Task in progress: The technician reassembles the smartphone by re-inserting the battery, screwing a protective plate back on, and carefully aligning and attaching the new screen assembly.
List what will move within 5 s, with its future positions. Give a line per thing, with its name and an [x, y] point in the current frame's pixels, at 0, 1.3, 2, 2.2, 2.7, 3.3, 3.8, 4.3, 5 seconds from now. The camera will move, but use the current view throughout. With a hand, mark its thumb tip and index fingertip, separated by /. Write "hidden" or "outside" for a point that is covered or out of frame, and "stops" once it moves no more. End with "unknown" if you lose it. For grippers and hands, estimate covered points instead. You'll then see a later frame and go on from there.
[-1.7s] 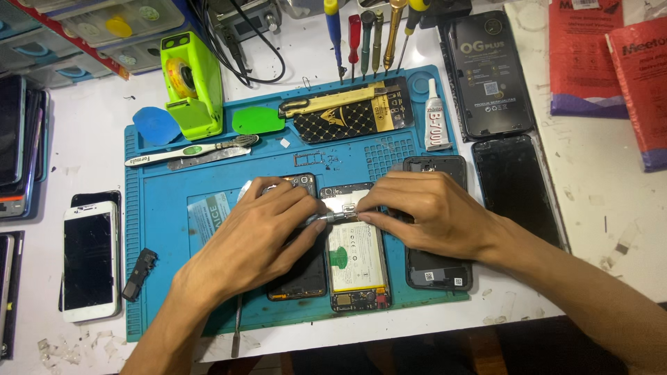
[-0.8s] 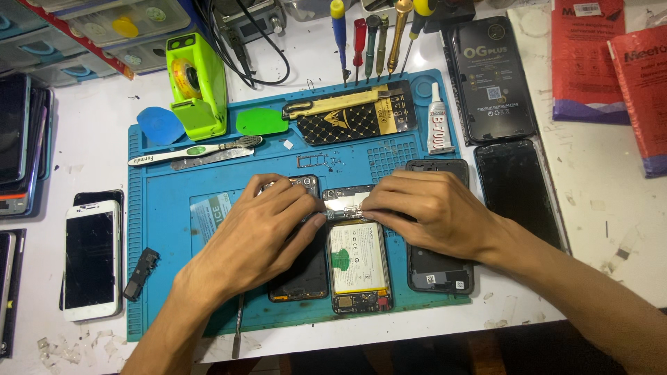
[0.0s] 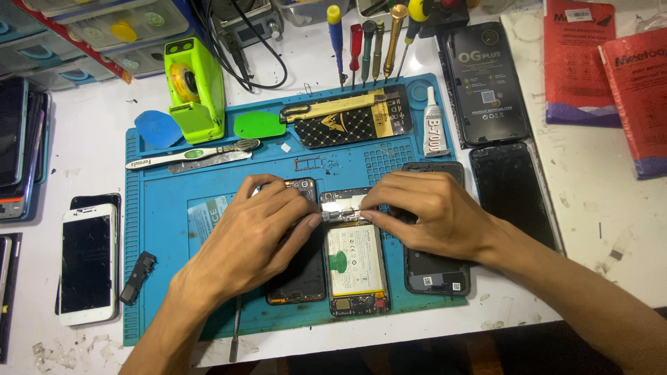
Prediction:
left hand: [316, 220]/[308, 221] [326, 224]/[318, 212] [320, 222]/[315, 219] [316, 223]/[314, 222] [297, 230]/[350, 204] [329, 224]/[336, 228] [342, 214]/[348, 218] [341, 211]/[338, 220] [343, 212]/[337, 221]
right hand: [362, 217]/[363, 211] [366, 207]/[364, 201] [366, 214]/[360, 205] [367, 213]/[361, 203] [377, 215]/[372, 207] [372, 214]/[371, 207] stops

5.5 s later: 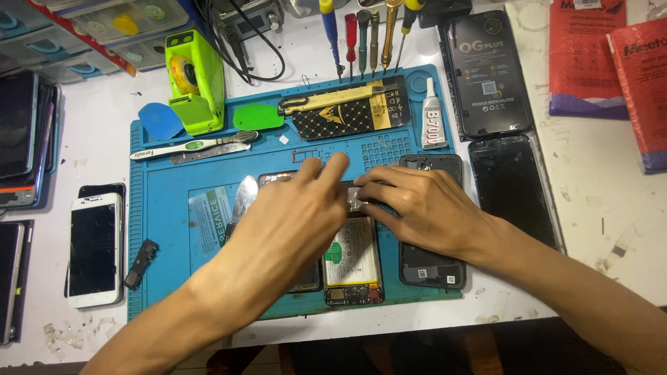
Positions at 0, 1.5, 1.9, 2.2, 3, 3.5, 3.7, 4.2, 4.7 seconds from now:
left hand: [316, 205]/[322, 205] [322, 203]/[305, 199] [323, 206]/[303, 203] [323, 205]/[304, 201] [320, 202]/[298, 201] [318, 203]/[293, 203] [318, 205]/[295, 203] [307, 202]/[302, 202] [311, 212]/[315, 216]
right hand: [362, 208]/[363, 195] [357, 214]/[358, 206] [355, 209]/[353, 205] [355, 210]/[353, 204] [359, 211]/[355, 202] [358, 209]/[356, 204] [357, 211]/[357, 207] stops

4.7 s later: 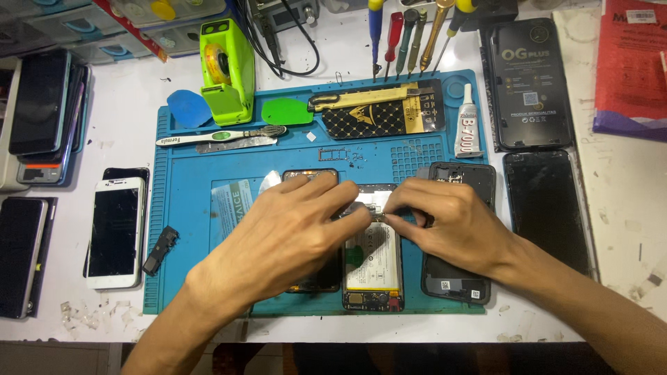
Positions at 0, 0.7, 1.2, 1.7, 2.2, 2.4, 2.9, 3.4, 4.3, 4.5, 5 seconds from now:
left hand: [342, 217]/[347, 221] [303, 217]/[317, 223] [299, 230]/[344, 201] [300, 232]/[338, 206] [321, 223]/[339, 212] [322, 219]/[334, 213] [306, 239]/[359, 203] [305, 239]/[355, 203] [312, 212]/[328, 206] [307, 224]/[342, 210] [320, 223]/[356, 210]
right hand: [384, 221]/[388, 219] [391, 207]/[391, 194] [394, 207]/[389, 193] [392, 208]/[391, 194] [393, 208]/[392, 192] [393, 208]/[391, 193] [392, 207]/[391, 193] [391, 208]/[392, 193] [394, 208]/[390, 196] [392, 209]/[391, 196] [389, 222]/[385, 216]

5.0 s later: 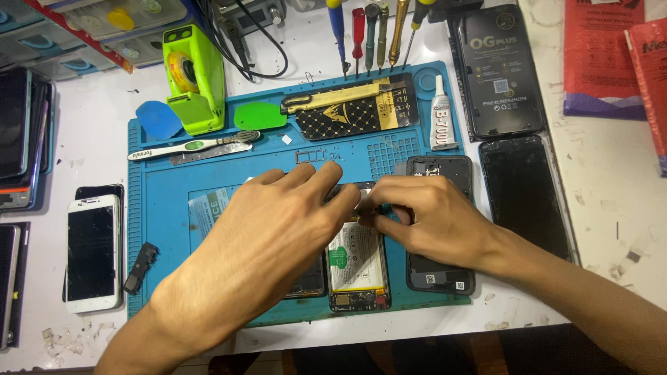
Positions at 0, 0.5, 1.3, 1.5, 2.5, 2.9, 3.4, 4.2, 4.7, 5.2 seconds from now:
left hand: [297, 227]/[331, 212] [292, 232]/[332, 215] [282, 232]/[322, 213] [282, 234]/[323, 213] [288, 200]/[303, 201] [288, 200]/[303, 200] [277, 219]/[319, 193] [310, 193]/[293, 190] [291, 197]/[300, 192] [299, 214]/[322, 200]
right hand: [367, 219]/[362, 214] [362, 218]/[372, 220] [360, 219]/[363, 217] [360, 217]/[364, 215] [366, 213]/[362, 194] [368, 213]/[364, 194] [366, 214]/[368, 196] [371, 212]/[369, 196] [368, 213]/[372, 197] [360, 219]/[354, 196]

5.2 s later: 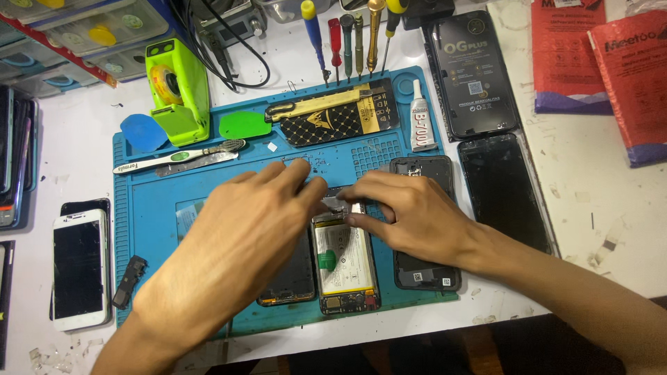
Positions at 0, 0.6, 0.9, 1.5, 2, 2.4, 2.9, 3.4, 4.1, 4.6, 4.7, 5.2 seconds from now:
left hand: [286, 219]/[308, 204] [276, 226]/[319, 208] [276, 227]/[312, 214] [280, 226]/[307, 216] [315, 214]/[292, 222] [314, 214]/[301, 222] [275, 197]/[290, 190] [285, 207]/[313, 189] [276, 194]/[286, 182] [281, 196]/[292, 183] [268, 209]/[297, 189] [281, 193]/[287, 185]
right hand: [347, 221]/[340, 199] [349, 219]/[348, 215] [349, 217]/[343, 210] [350, 216]/[347, 210] [355, 208]/[352, 201] [355, 210]/[350, 199] [359, 210]/[354, 191] [358, 210]/[357, 194] [363, 215]/[334, 191] [359, 215]/[341, 196] [358, 212]/[342, 195] [360, 212]/[348, 193]

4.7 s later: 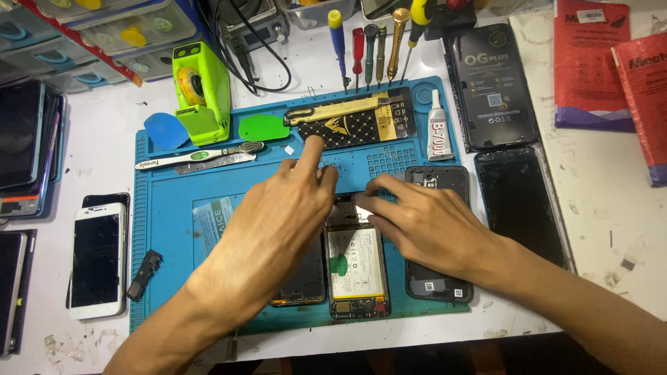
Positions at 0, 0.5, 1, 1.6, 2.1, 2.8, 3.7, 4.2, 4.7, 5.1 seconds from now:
left hand: [283, 211]/[313, 192] [297, 196]/[303, 188] [308, 218]/[332, 211] [324, 212]/[327, 209] [300, 215]/[327, 208] [292, 211]/[319, 208] [306, 211]/[325, 208] [303, 209]/[326, 209] [335, 208]/[323, 211] [310, 210]/[337, 206]
right hand: [372, 218]/[356, 200] [373, 218]/[362, 198] [369, 225]/[359, 202] [365, 221]/[371, 221] [365, 221]/[366, 220] [364, 219]/[368, 220] [369, 209]/[370, 208] [369, 209]/[368, 209] [370, 208]/[369, 209] [377, 216]/[370, 183]

